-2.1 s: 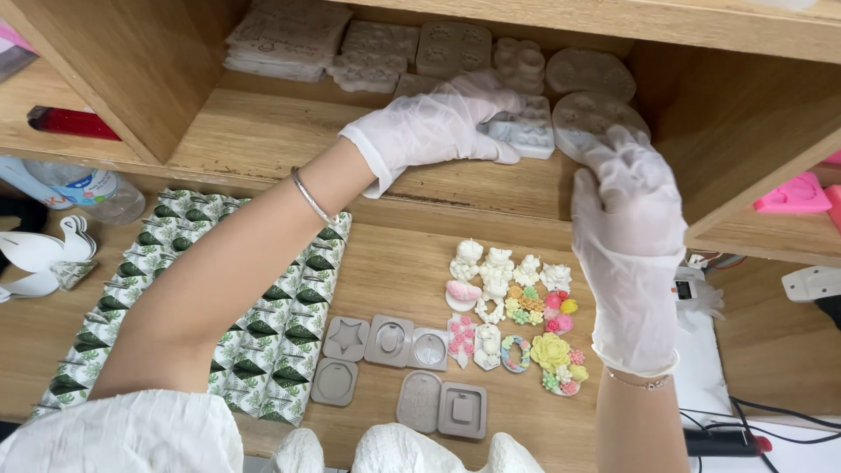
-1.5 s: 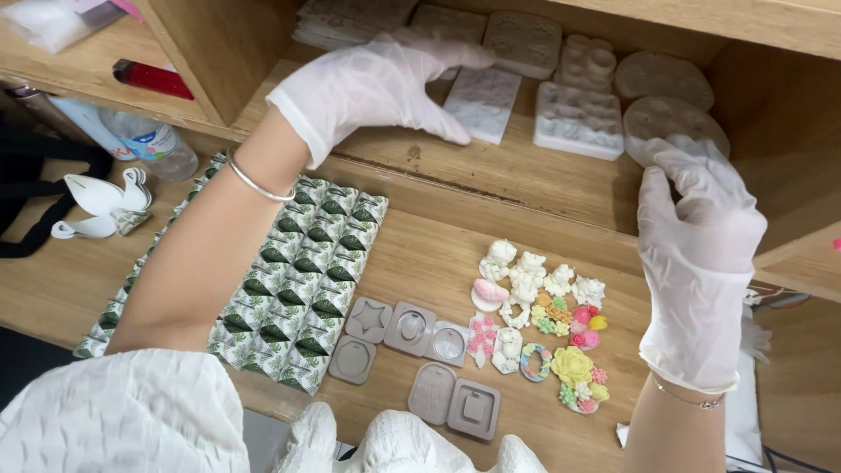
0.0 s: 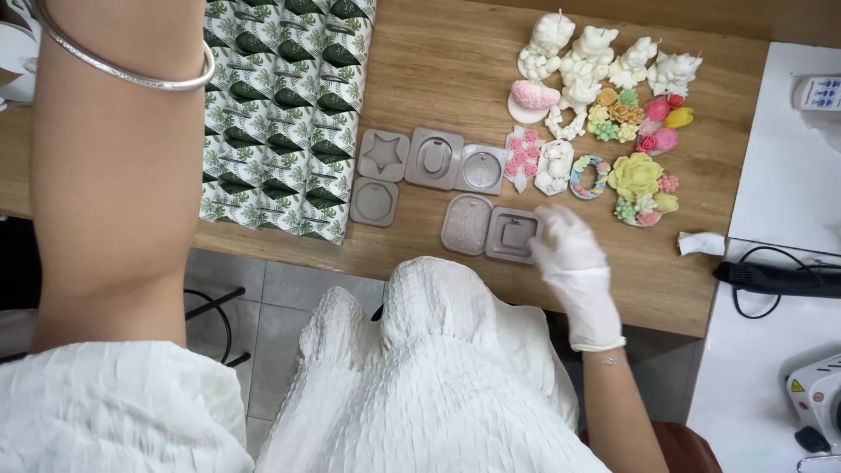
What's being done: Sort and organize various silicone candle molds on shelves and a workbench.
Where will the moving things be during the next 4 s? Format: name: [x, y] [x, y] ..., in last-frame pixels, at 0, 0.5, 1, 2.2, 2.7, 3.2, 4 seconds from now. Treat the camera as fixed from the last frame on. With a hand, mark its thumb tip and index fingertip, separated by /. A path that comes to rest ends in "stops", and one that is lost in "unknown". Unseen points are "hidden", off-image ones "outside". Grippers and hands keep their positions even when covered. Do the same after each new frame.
flat white rectangular mold: hidden hidden hidden [286, 195] [267, 191] [211, 145] hidden
gray octagon-cavity mold: [374, 202] [374, 202] [362, 201] hidden outside outside outside
right hand: [530, 241]/[538, 207] [488, 251]/[487, 209] [381, 224]/[371, 203] outside outside outside outside

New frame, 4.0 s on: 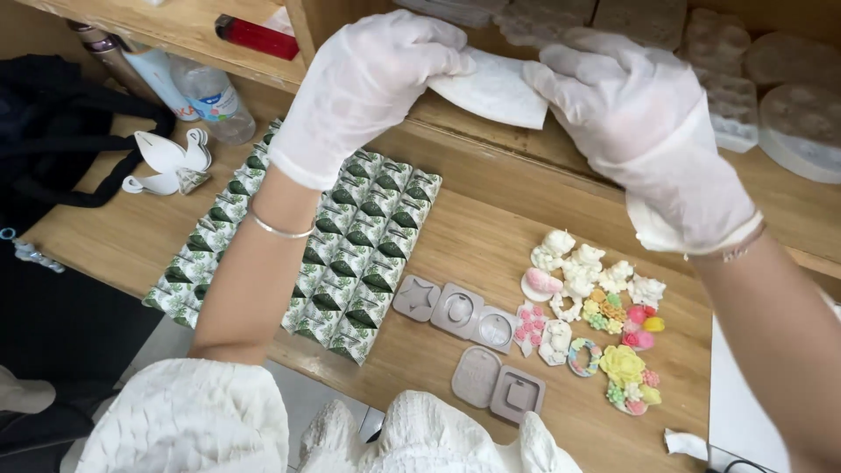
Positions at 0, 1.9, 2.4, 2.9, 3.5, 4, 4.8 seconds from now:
flat white rectangular mold: [493, 88] [702, 112] [770, 175] [709, 188] [477, 26] outside outside
stack of printed packaging bags: hidden hidden hidden [481, 34] [386, 69] [356, 40] [356, 40]
right hand: [543, 85]/[536, 68] [730, 123]/[736, 107] [795, 198]/[802, 177] [737, 194]/[744, 183] [562, 23]/outside outside outside

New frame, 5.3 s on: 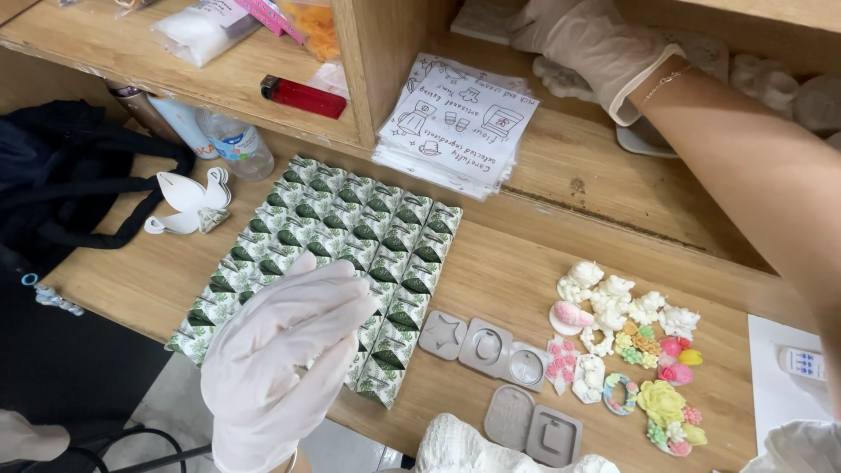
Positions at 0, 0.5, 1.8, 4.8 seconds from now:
gray square-frame mold: [555, 436] [555, 436] [539, 444] [599, 416]
left hand: [360, 333]/[356, 310] [435, 380]/[435, 352] [501, 401]/[487, 396] unknown
right hand: [525, 13]/[534, 40] [619, 223]/[610, 183] [554, 456]/[563, 459] [619, 431]/[624, 420]

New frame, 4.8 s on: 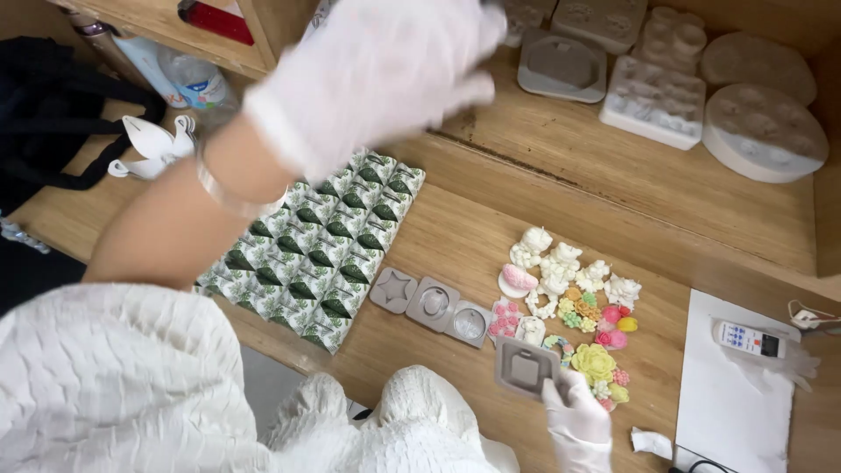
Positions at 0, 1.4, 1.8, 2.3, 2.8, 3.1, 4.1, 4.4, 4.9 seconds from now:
gray square-frame mold: [527, 368] [414, 61] [427, 38] stops
gray circle-cavity mold: [469, 323] [469, 323] [469, 323] [469, 323] [469, 323] [453, 335] [526, 130] [525, 79] [502, 93]
right hand: [545, 383]/[553, 374] [450, 63]/[457, 61] [486, 47]/[477, 52] [495, 233]/[489, 212] [454, 370]/[458, 347] [446, 373]/[450, 346] [532, 202]/[521, 163] [530, 140]/[523, 107] [509, 150]/[505, 123]

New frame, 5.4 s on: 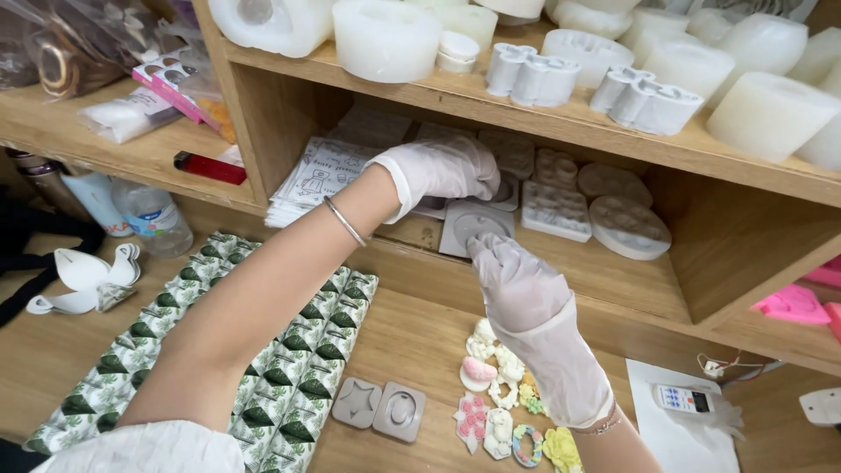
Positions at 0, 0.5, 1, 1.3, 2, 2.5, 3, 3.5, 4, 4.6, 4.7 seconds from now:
gray circle-cavity mold: [476, 229] [475, 230] [483, 245] stops
gray oval-ring mold: [399, 411] [399, 411] [399, 411] [404, 431] [408, 453] [430, 450] [482, 381] [561, 288] [546, 265] [550, 265] [569, 315]
left hand: [479, 199]/[484, 192] [434, 204]/[466, 200] [435, 243]/[467, 214] [398, 397]/[417, 386] outside/[396, 471] [423, 468]/[420, 451] [479, 418]/[482, 401] [542, 338]/[556, 309] [518, 293]/[544, 279] [532, 306]/[539, 284] [535, 311]/[548, 272]
right hand: [494, 272]/[475, 243] [504, 270]/[475, 240] [492, 291]/[487, 259] [466, 420]/[457, 397] outside/[411, 472] [435, 470]/[439, 456] [500, 432]/[501, 406] [564, 353]/[579, 324] [549, 307]/[564, 292] [553, 306]/[569, 281] [558, 305]/[579, 279]

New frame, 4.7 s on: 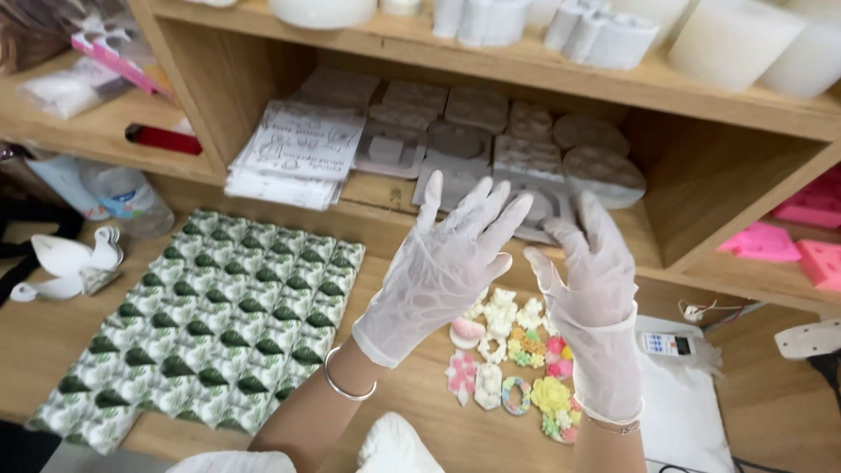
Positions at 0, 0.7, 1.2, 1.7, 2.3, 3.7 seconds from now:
gray star-cavity mold: hidden [355, 399] [362, 415] [393, 412] [457, 409] [597, 241]
left hand: [503, 265]/[514, 221] [349, 415]/[357, 372] [339, 437]/[365, 388] [384, 436]/[386, 390] [465, 422]/[464, 396] [562, 276]/[566, 240]
right hand: [530, 257]/[552, 227] [453, 401]/[451, 390] outside/[396, 464] [414, 469]/[416, 437] [480, 434]/[478, 399] [619, 289]/[606, 257]

